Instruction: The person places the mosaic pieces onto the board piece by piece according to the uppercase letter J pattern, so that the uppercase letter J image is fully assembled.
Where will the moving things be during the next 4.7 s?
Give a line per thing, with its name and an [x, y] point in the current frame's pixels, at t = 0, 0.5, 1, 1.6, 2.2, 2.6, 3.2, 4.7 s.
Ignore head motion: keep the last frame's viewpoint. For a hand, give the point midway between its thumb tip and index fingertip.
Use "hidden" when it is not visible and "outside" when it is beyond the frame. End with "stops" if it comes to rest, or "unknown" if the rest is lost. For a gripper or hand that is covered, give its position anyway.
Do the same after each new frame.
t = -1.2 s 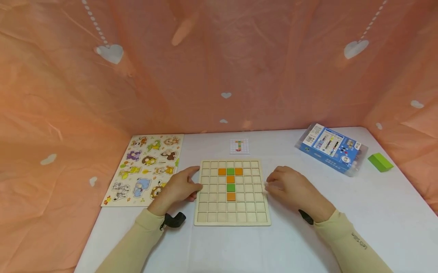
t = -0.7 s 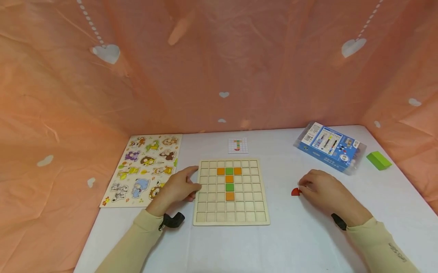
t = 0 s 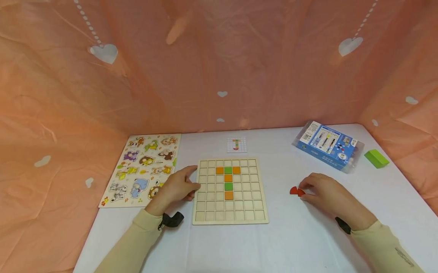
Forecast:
red quarter-circle mosaic piece: [301, 193] [304, 194] [303, 194] [292, 193] [234, 197] [230, 202] stops
right hand: [299, 195] [302, 197] [302, 196] [288, 195] [234, 200] [227, 205] [226, 206] [250, 195]

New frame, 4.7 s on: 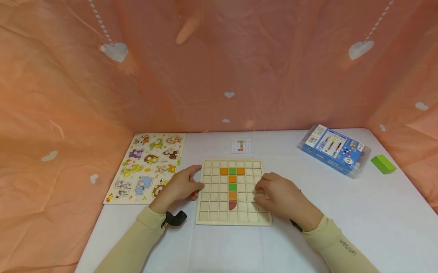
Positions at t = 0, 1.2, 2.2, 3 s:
red quarter-circle mosaic piece: hidden [296, 194] [233, 198] hidden
right hand: [254, 196] [294, 198] [232, 200] unknown

